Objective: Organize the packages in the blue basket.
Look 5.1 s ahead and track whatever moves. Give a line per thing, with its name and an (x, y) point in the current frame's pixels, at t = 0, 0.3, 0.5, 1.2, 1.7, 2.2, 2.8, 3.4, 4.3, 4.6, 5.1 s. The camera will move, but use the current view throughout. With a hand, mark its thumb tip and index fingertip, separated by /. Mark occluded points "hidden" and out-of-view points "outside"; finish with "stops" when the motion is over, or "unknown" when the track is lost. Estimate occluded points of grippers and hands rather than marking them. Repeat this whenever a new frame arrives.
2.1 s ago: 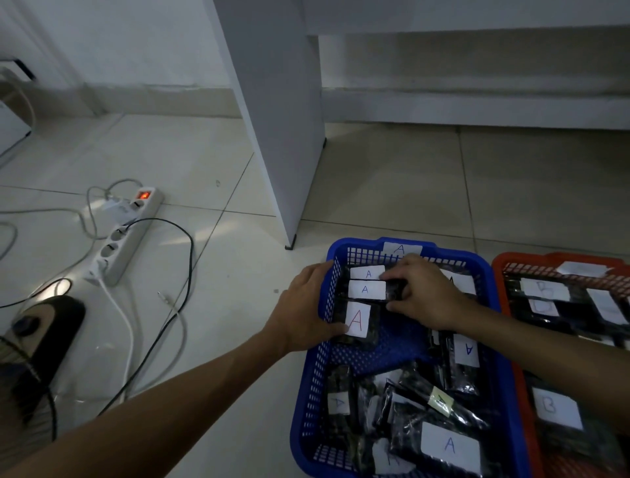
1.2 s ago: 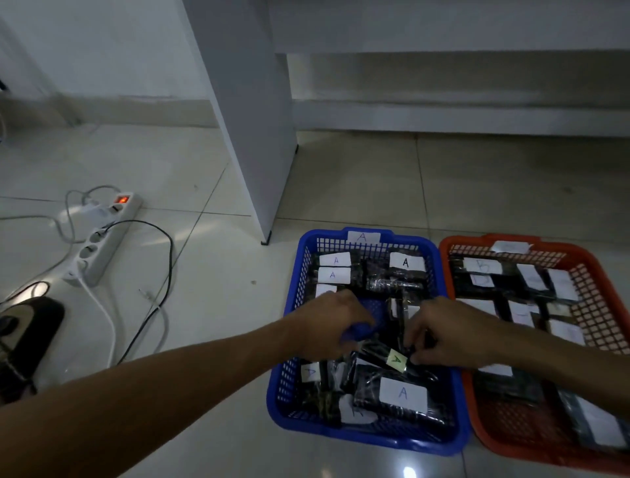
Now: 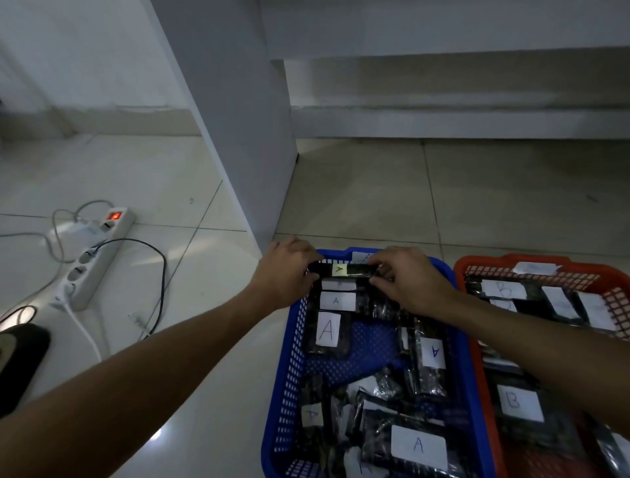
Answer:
large black package with white A label: (416, 446) (416, 446) (416, 446) (410, 439) (361, 357) (321, 312) stops
long black package with white A label: hidden hidden hidden hidden (416, 452) (416, 452) (416, 452) (413, 449) (438, 347) stops
flat black package with dark A label: hidden hidden hidden hidden (372, 416) (372, 416) (372, 416) (372, 416) (378, 420) (376, 420) (308, 357)
left hand: (321, 272)/(323, 252) (321, 273)/(324, 251) (323, 278)/(325, 258) (371, 457)/(384, 392) (344, 389)/(336, 337) (340, 354)/(306, 318) (336, 354)/(321, 315) (369, 431)/(382, 387) (372, 433)/(381, 397) (368, 409)/(374, 388) (291, 348)/(299, 335)
right hand: (371, 279)/(365, 263) (366, 284)/(366, 265) (366, 286)/(368, 265) outside/(408, 429) (395, 384)/(386, 336) (326, 290)/(323, 272) (346, 297)/(349, 282) outside/(415, 441) (424, 350)/(454, 353) (422, 349)/(448, 349) (387, 402)/(376, 378)

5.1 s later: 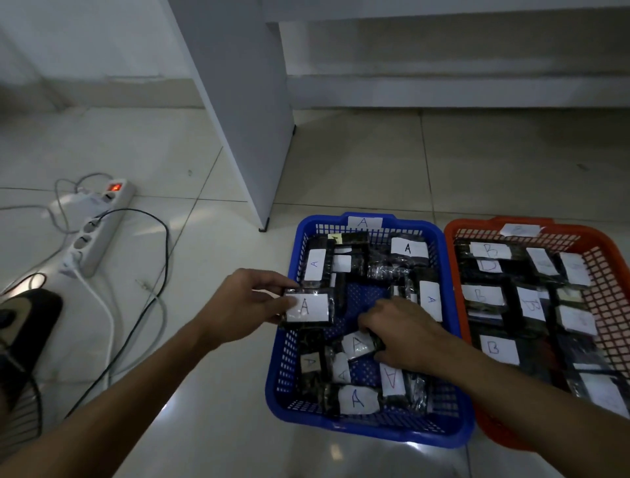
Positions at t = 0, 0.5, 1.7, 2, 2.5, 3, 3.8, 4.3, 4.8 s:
flat black package with dark A label: (307, 307) (291, 302) (357, 308) (359, 310) (360, 304) stops
small shiny dark package with A label: (358, 344) (370, 320) hidden hidden (358, 336) stops
black package with rounded blue A label: (357, 400) (357, 400) (357, 400) (357, 400) (357, 400) (357, 400) (348, 399) (338, 321) (286, 327)
left hand: (291, 299)/(298, 289) (275, 297)/(281, 285) (343, 319)/(335, 314) (330, 305)/(322, 300) (307, 276)/(295, 253) (305, 280)/(289, 254) (326, 392)/(333, 363) (340, 326)/(338, 311) (286, 320)/(295, 315)
right hand: (379, 350)/(369, 331) (381, 340)/(384, 318) (364, 322)/(363, 318) (367, 320)/(366, 315) (370, 316)/(386, 294) (370, 328)/(381, 287) (359, 403)/(349, 373) (356, 347)/(359, 334) (331, 415)/(330, 336)

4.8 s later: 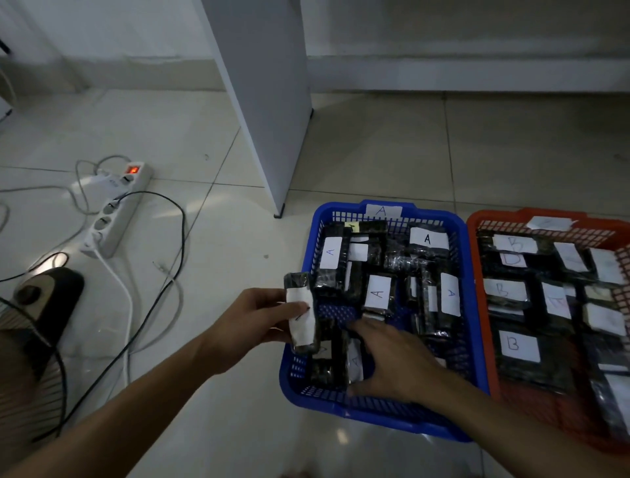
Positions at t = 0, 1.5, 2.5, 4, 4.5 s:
black package with rounded blue A label: (301, 313) (314, 319) (345, 308) (396, 290) (396, 290)
small narrow black package with A label: (353, 361) (372, 354) (394, 273) stops
small black package with red A label: (402, 378) (402, 378) (402, 378) (400, 379) (400, 285)
left hand: (302, 307)/(311, 303) (314, 313)/(322, 307) (343, 307)/(334, 286) (365, 301)/(374, 264) (391, 330)/(391, 261)
right hand: (345, 402)/(345, 324) (385, 364)/(372, 339) (408, 290)/(413, 263) (417, 367)/(384, 367) (397, 314)/(417, 274)

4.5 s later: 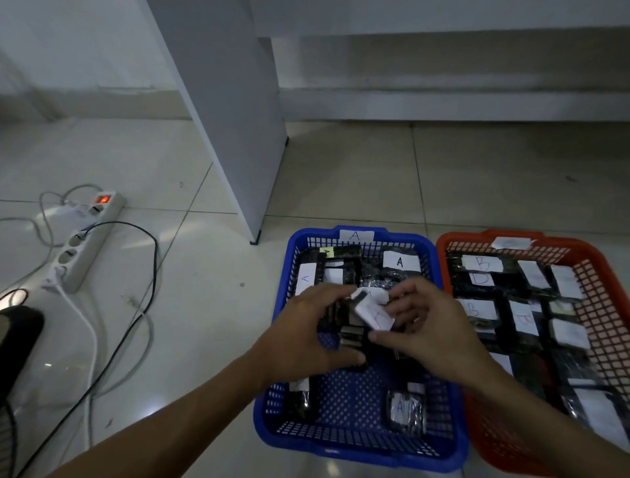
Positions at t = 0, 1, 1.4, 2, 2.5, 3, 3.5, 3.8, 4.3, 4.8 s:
small black package with red A label: (372, 311) (373, 265) stops
small square shiny package with A label: (405, 411) (405, 411) (405, 411) (399, 412) (353, 402) (332, 403) (337, 405) (337, 405) (333, 403) (277, 358)
thin package with long white A label: (416, 389) (416, 389) (416, 389) hidden hidden hidden (417, 418) (401, 406) (374, 383) (322, 358)
dark package with small beige A label: (299, 388) (299, 388) (299, 388) (304, 380) (301, 374) (303, 371) hidden hidden hidden (296, 377)
left hand: (364, 359)/(362, 288) (373, 283)/(368, 244) (370, 280)/(365, 243) (311, 413)/(314, 344) (305, 394)/(316, 333) (306, 393)/(315, 336) (337, 418)/(351, 381) (336, 413)/(343, 381) (330, 398)/(337, 383) (263, 356)/(269, 344)
right hand: (370, 342)/(388, 299) (401, 278)/(401, 262) (406, 276)/(409, 259) (396, 426)/(396, 407) (350, 431)/(351, 399) (346, 415)/(339, 384) (447, 433)/(434, 429) (440, 431)/(426, 428) (370, 385)/(369, 371) (320, 375)/(327, 377)

